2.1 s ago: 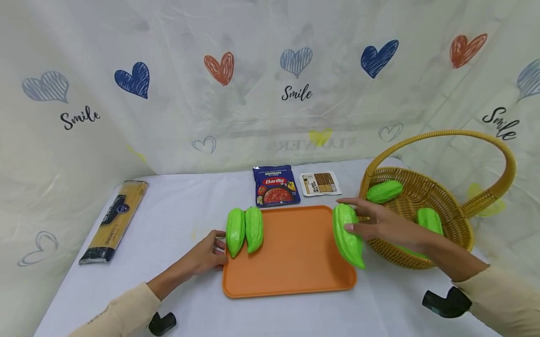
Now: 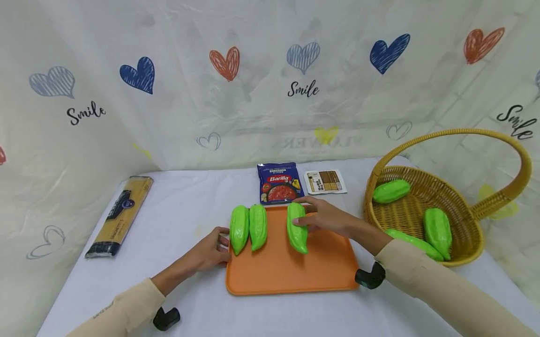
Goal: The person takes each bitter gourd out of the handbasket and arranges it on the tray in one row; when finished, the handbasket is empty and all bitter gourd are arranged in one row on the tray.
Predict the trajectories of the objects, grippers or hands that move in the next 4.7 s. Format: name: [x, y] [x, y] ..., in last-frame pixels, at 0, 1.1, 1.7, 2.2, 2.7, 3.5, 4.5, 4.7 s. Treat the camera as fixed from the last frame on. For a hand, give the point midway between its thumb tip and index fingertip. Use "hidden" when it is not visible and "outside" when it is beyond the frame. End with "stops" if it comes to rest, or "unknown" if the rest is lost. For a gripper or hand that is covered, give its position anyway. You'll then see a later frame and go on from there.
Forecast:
green bitter gourd: [297, 227] [280, 228] stops
right hand: [299, 212] [283, 213] [281, 211] [292, 206] [317, 210] [394, 205] [410, 175] [408, 178]

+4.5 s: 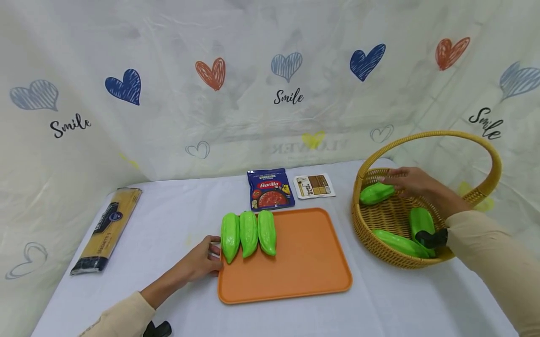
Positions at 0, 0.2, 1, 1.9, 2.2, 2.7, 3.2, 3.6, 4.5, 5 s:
green bitter gourd: [377, 193] [377, 193] [375, 194] [384, 191] [385, 193] [384, 199] [383, 212] [379, 221] [350, 240] [323, 238]
right hand: [394, 176] [392, 179] [388, 187] [390, 180] [391, 180] [389, 184] [387, 195] [382, 204] [350, 223] [324, 222]

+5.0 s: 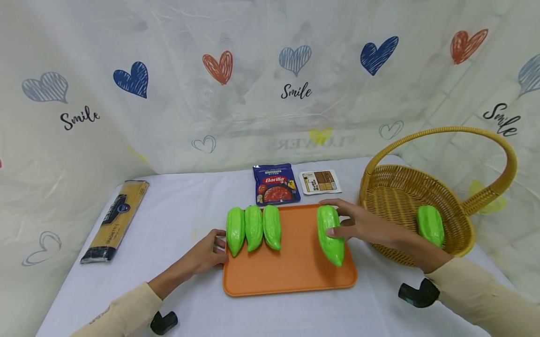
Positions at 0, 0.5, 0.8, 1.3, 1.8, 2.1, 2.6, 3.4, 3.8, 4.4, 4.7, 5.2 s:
green bitter gourd: [330, 235] [318, 233] [313, 231] [301, 228] [297, 222] [293, 221] stops
right hand: [330, 219] [318, 215] [313, 213] [303, 211] [299, 206] [295, 207] [294, 209] [297, 209] [299, 208] [333, 207] [366, 204] [402, 189]

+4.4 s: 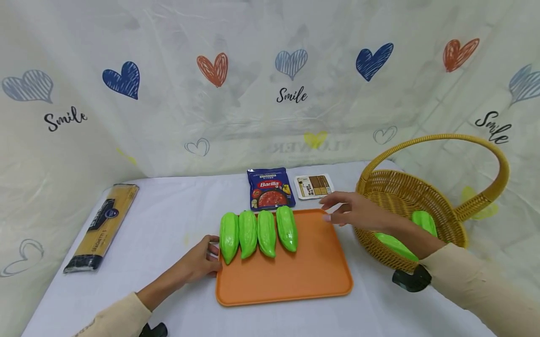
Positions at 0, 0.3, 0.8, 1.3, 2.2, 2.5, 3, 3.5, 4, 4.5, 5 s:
green bitter gourd: [424, 225] [424, 225] [424, 225] [424, 225] [420, 236] [417, 231] [408, 223] [407, 210] [405, 210] [397, 222] [385, 233]
right hand: [330, 212] [362, 209] [398, 194] [404, 199] [408, 221] [404, 216] [398, 205] [402, 190] [399, 188] [394, 199] [382, 209]

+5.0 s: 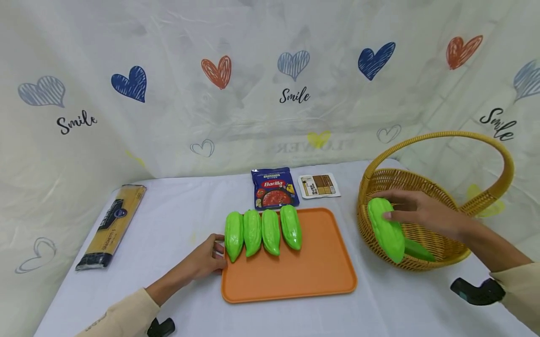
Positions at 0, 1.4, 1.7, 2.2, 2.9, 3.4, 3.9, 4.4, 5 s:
green bitter gourd: [386, 229] [333, 234] [324, 233] [316, 231] [307, 230] stops
right hand: [385, 207] [331, 212] [323, 211] [316, 211] [307, 210] [310, 208] [320, 206] [363, 213] [391, 218]

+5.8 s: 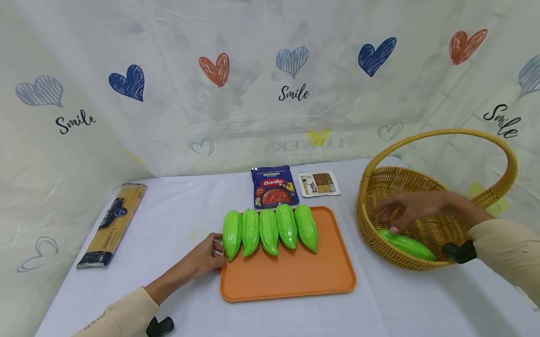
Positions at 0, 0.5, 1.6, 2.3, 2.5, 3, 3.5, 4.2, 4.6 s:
green bitter gourd: [408, 244] [407, 245] [397, 225] [394, 222] [393, 218] [386, 209] [385, 204] [385, 213] [384, 222]
right hand: [392, 222] [391, 231] [390, 210] [389, 208] [388, 203] [387, 193] [391, 186] [391, 191] [386, 199]

